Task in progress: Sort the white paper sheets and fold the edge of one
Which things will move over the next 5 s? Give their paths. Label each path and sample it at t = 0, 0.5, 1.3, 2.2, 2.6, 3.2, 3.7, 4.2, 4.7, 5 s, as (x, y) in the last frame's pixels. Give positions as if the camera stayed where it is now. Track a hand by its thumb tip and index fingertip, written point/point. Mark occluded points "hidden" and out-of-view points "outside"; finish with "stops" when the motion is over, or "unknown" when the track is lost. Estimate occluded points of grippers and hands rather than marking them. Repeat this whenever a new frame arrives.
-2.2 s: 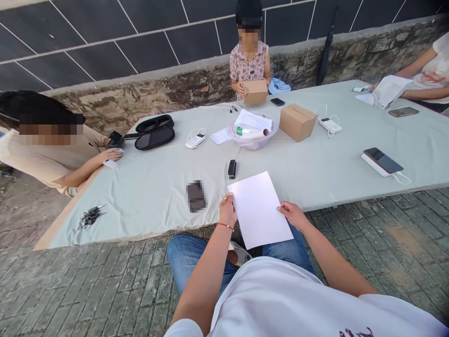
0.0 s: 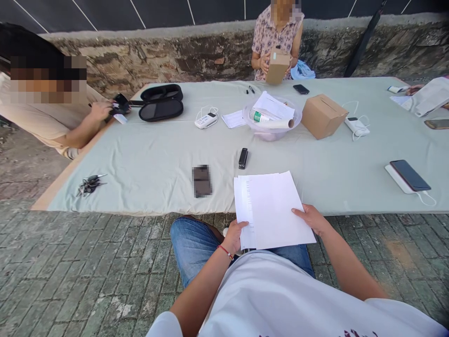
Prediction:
stack of white paper sheets: (261, 213) (263, 212) (265, 212) (264, 215) (263, 213) (259, 169) (259, 169) (266, 178) (272, 219) (274, 220)
single blank white paper sheet: (278, 210) (267, 209) hidden hidden hidden hidden hidden hidden hidden hidden
left hand: (250, 223)/(249, 218) (247, 220)/(248, 219) (249, 220)/(251, 219) (252, 222)/(251, 221) (248, 219)/(251, 218) (240, 168)/(239, 158) (244, 172)/(243, 161) (247, 184)/(251, 179) (256, 210)/(259, 208) (262, 213)/(261, 210)
right hand: (294, 209)/(290, 210) (285, 207)/(286, 208) (284, 208)/(286, 213) (289, 216)/(285, 219) (282, 216)/(278, 215) (280, 178)/(275, 170) (277, 172)/(273, 163) (283, 173)/(276, 169) (287, 219)/(284, 218) (291, 219)/(287, 221)

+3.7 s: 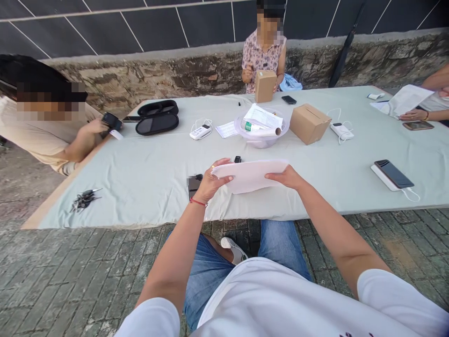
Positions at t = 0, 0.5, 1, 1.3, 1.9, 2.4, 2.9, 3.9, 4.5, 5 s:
stack of white paper sheets: (250, 175) (257, 183) (267, 224) (269, 225) (268, 224) (269, 225) (269, 224) (256, 218) (259, 215) (259, 215)
left hand: (235, 178)/(235, 168) (239, 190)/(243, 185) (251, 215)/(254, 213) (256, 218)/(257, 216) (253, 219)/(254, 217) (254, 215)/(256, 215) (254, 214)/(258, 215) (242, 183)/(239, 189) (238, 182)/(238, 189) (237, 183)/(237, 190)
right hand: (267, 177)/(264, 169) (273, 177)/(266, 174) (282, 223)/(279, 222) (286, 222)/(282, 225) (288, 221)/(294, 228) (250, 188)/(247, 186) (251, 189)/(251, 191) (245, 181)/(247, 186) (245, 182)/(238, 183) (243, 183)/(236, 183)

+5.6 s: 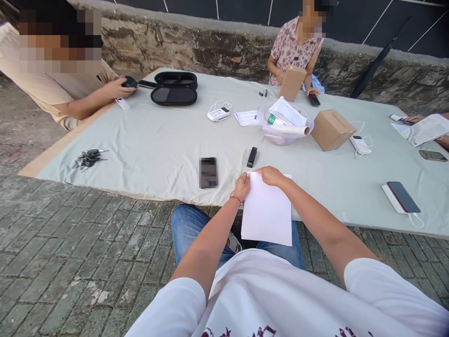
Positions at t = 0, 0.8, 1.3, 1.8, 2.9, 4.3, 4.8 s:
right hand: (263, 176)/(258, 178) (282, 176)/(280, 178) (285, 174)/(284, 177) (286, 175)/(282, 172) (285, 178)/(280, 178) stops

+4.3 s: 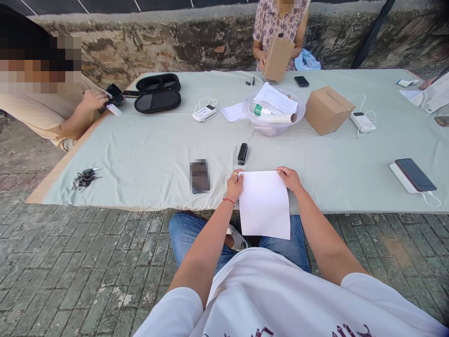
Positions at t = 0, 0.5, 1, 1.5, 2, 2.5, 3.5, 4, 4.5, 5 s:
right hand: (279, 171)/(275, 172) (279, 172)/(275, 172) (278, 170)/(274, 172) (248, 173)/(237, 170) (246, 173)/(243, 173) (250, 169)/(249, 169) (242, 174)/(241, 174) (248, 172)/(250, 173) unknown

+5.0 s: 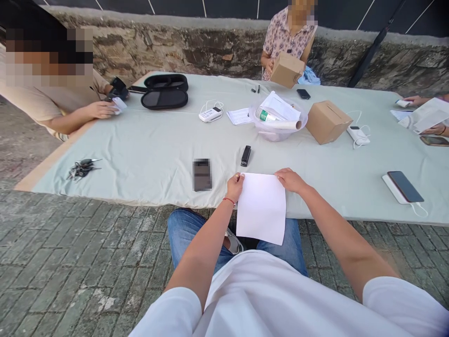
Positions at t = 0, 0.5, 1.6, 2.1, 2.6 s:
stack of white paper sheets: (262, 208) (262, 207) (255, 197) stops
right hand: (280, 176)/(272, 174) (283, 175)/(277, 169) (274, 168)/(272, 170) stops

